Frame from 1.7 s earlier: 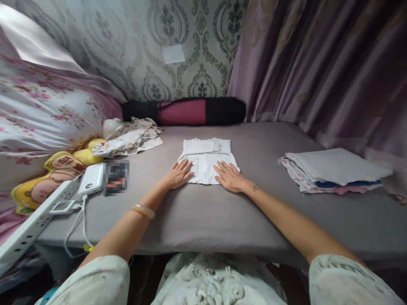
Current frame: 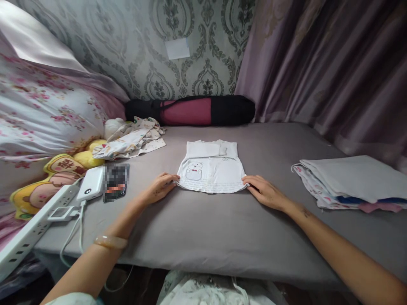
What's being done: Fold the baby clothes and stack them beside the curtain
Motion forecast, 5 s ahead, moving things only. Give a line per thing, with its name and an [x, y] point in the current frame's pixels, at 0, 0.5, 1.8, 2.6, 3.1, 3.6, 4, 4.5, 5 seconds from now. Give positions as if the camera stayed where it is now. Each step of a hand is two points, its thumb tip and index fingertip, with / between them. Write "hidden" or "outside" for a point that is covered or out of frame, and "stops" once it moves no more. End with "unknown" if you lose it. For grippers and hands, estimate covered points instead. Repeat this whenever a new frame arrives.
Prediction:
white baby shirt: [212, 167] [212, 158] [212, 152] [212, 151] [215, 152] [216, 152] [212, 151] stops
left hand: [176, 184]/[180, 182] [179, 159]/[180, 159] unknown
right hand: [249, 187]/[242, 184] [245, 161]/[240, 158] [239, 146]/[241, 144] [240, 149]/[240, 149] [236, 143]/[239, 141] [237, 142]/[237, 141] [210, 149]/[208, 143] [213, 147]/[212, 141] [218, 146]/[219, 141]

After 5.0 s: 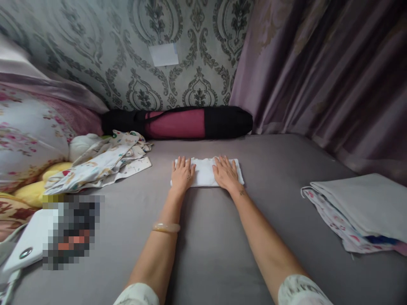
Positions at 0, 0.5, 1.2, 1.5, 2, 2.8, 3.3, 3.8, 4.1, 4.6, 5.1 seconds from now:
left hand: [194, 167]/[190, 160] [189, 166]/[183, 160] [192, 165]/[186, 158] [195, 168]/[189, 161] [207, 170]/[204, 163] [165, 160]/[167, 156] [165, 161]/[167, 157] [166, 160]/[170, 156] [177, 157]/[182, 152] [199, 169]/[201, 163] [193, 168]/[191, 162]
right hand: [214, 167]/[214, 159] [222, 164]/[226, 157] [221, 164]/[224, 157] [220, 166]/[223, 160] [211, 170]/[209, 162] [196, 169]/[200, 160] [187, 168]/[192, 159] [170, 175]/[172, 164] [185, 166]/[187, 157] [202, 170]/[202, 162] [213, 168]/[215, 160]

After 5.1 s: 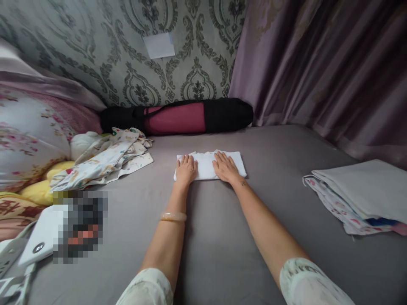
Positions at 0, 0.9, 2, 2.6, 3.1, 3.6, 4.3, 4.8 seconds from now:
white baby shirt: [209, 166] [208, 165] [209, 166] [211, 162] [220, 194] [217, 203] [216, 197] [217, 198]
left hand: [195, 162]/[193, 157] [192, 161]/[186, 157] [188, 158]/[188, 155] [187, 153]/[186, 151] [181, 196]/[190, 191] [193, 208]/[195, 196] [213, 193]/[207, 180] [207, 193]/[198, 181]
right hand: [215, 162]/[217, 154] [227, 159]/[231, 152] [227, 156]/[225, 152] [236, 152]/[233, 151] [262, 193]/[247, 192] [249, 204]/[236, 196] [220, 194]/[217, 180] [228, 191]/[230, 177]

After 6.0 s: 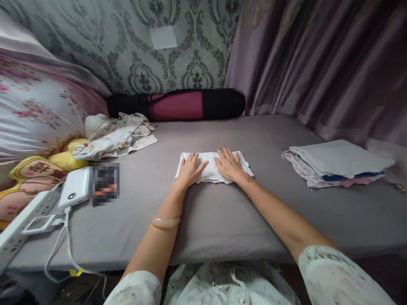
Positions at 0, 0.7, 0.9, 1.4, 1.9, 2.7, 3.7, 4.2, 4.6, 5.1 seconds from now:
white baby shirt: [211, 167] [216, 166] [216, 166] [216, 167] [218, 165] [213, 167] [213, 167] [212, 170] [231, 164] [361, 149]
left hand: [205, 163]/[199, 154] [169, 154]/[174, 154] [168, 154]/[173, 155] [168, 154]/[173, 154] [181, 153]/[184, 150] [201, 165]/[197, 157] [187, 162]/[179, 163] [194, 162]/[182, 165] unknown
right hand: [214, 159]/[216, 151] [195, 162]/[197, 153] [194, 163]/[196, 154] [176, 163]/[181, 154] [192, 158]/[193, 148] [217, 159]/[219, 151] [242, 159]/[243, 157] [240, 166]/[239, 165] [255, 162]/[252, 161] [379, 144]/[367, 141]

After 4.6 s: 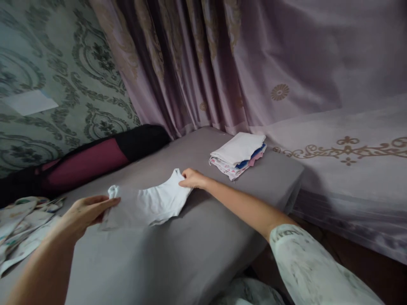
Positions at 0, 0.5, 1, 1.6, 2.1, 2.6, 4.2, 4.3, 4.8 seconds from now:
white baby shirt: [148, 206] [226, 146] [241, 138] [239, 143] [237, 146] [234, 147] [214, 153] stops
right hand: [182, 185]/[182, 183] [245, 132]/[241, 132] [256, 122]/[253, 119] [254, 127]/[253, 125] [254, 132]/[254, 131] [236, 135]/[239, 134] [191, 164]/[193, 159] [176, 179]/[178, 173] [118, 230]/[120, 216]

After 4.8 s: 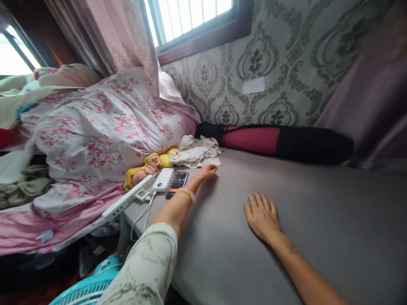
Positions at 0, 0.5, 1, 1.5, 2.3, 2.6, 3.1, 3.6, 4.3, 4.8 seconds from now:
lion-print baby shirt: [194, 153] [195, 153] [195, 153] [197, 151] [227, 147] [260, 156] [281, 162] [276, 163] [342, 204] [319, 222]
left hand: [215, 170]/[217, 172] [179, 158]/[178, 157] [180, 162]/[179, 159] [185, 156]/[182, 157] [232, 119]/[232, 117] [276, 120]/[274, 114] [305, 130]/[306, 111] [289, 134]/[297, 116] [270, 157]/[265, 159] [282, 175]/[275, 177]

